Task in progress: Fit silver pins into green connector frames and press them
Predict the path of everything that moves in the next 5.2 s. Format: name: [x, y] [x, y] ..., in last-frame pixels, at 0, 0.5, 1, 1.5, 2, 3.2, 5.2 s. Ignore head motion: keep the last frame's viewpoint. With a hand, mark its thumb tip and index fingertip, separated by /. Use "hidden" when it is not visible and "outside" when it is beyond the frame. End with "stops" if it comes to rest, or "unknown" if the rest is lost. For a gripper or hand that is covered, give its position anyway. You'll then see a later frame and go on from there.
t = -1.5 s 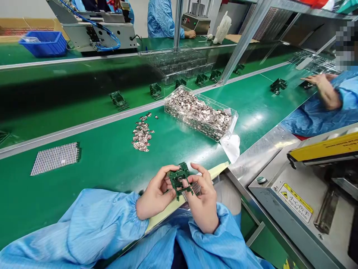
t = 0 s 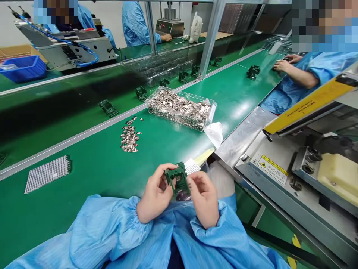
green connector frame: [178, 179] [191, 156] [193, 158] [194, 162] [197, 166] hidden hidden
green connector frame: hidden hidden hidden hidden outside outside [247, 178]
left hand: [177, 179]/[175, 169] [196, 160]/[188, 153] [196, 159]/[189, 151] [193, 164]/[190, 154] [195, 168]/[193, 157] [337, 191]/[354, 171] [253, 183]/[255, 171]
right hand: [189, 178]/[189, 180] [189, 176]/[187, 186] [187, 182]/[189, 191] [203, 183]/[198, 184] [205, 170]/[202, 169] unknown

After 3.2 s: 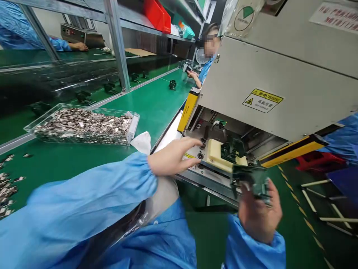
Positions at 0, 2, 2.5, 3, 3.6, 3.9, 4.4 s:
green connector frame: [232, 150] [175, 172] [65, 169] outside outside stops
left hand: [198, 162]/[204, 146] [170, 178]/[174, 165] unknown

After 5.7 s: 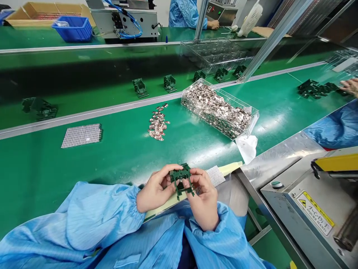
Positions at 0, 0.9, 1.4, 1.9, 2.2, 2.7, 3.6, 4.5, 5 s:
green connector frame: [182, 180] [184, 184] [190, 192] [205, 194] [222, 172] [220, 174] [219, 172] [226, 181] [225, 181]
left hand: [180, 184]/[183, 171] [180, 186]/[182, 174] [188, 194]/[191, 182] [207, 196]/[207, 183] [222, 178]/[220, 163] [220, 179]/[218, 165] [221, 177]/[216, 163] [221, 181]/[223, 170] [218, 181]/[220, 170]
right hand: [185, 180]/[185, 184] [188, 184]/[187, 187] [195, 193]/[195, 197] [223, 203]/[217, 202] [213, 186]/[208, 190] [214, 188]/[207, 191] [207, 188]/[202, 192] [229, 183]/[227, 181] [234, 189]/[242, 174]

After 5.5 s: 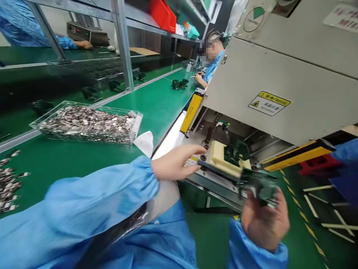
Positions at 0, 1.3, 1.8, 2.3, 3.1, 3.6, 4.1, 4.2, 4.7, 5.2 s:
green connector frame: [236, 152] [172, 173] [173, 164] outside outside stops
green connector frame: [258, 187] [236, 152] hidden hidden hidden hidden hidden hidden hidden hidden
small silver pin: hidden hidden hidden hidden hidden hidden hidden hidden [59, 172] [68, 206]
left hand: [198, 167]/[208, 153] [168, 181]/[176, 164] [161, 174]/[170, 158] outside unknown

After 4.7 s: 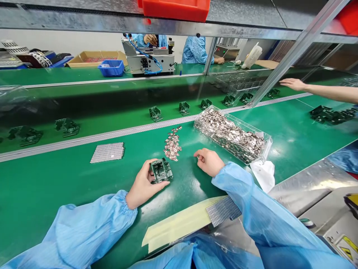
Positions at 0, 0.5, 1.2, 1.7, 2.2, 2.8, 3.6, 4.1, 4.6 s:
green connector frame: [161, 171] [195, 181] [215, 197] [215, 199] [213, 200] [214, 204] [232, 226] [250, 203] [246, 200]
small silver pin: [196, 156] [218, 197] hidden hidden hidden hidden hidden hidden hidden
left hand: [168, 180]/[160, 162] [199, 194]/[190, 171] [217, 209]/[212, 187] [214, 208]/[213, 189] [209, 200]/[210, 189] [209, 203]/[210, 191] [226, 223]/[224, 206] [250, 205]/[237, 187] [242, 200]/[239, 187]
right hand: [201, 161]/[194, 159] [219, 199]/[215, 196] [221, 204]/[222, 196] [217, 202]/[225, 195] [215, 202]/[220, 197] [214, 204]/[222, 203] [234, 224]/[241, 227] [232, 218]/[223, 223] [217, 218]/[215, 229]

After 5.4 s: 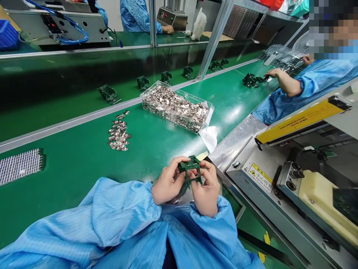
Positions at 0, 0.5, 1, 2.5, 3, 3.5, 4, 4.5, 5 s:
green connector frame: [346, 205] [346, 205] [346, 205] [240, 180] [191, 124] [74, 98] [72, 96] stops
green connector frame: [190, 171] [191, 174] outside outside hidden hidden hidden hidden hidden
green connector frame: outside outside outside outside outside outside outside [59, 160] [71, 174]
left hand: [187, 173]/[189, 162] [189, 177]/[190, 165] [328, 217]/[341, 196] [236, 191]/[247, 178] [185, 139]/[198, 116] [91, 104]/[75, 93] [7, 112]/outside [83, 165]/[73, 145] [95, 185]/[71, 157]
right hand: [191, 171]/[191, 173] [196, 184]/[203, 167] outside unknown

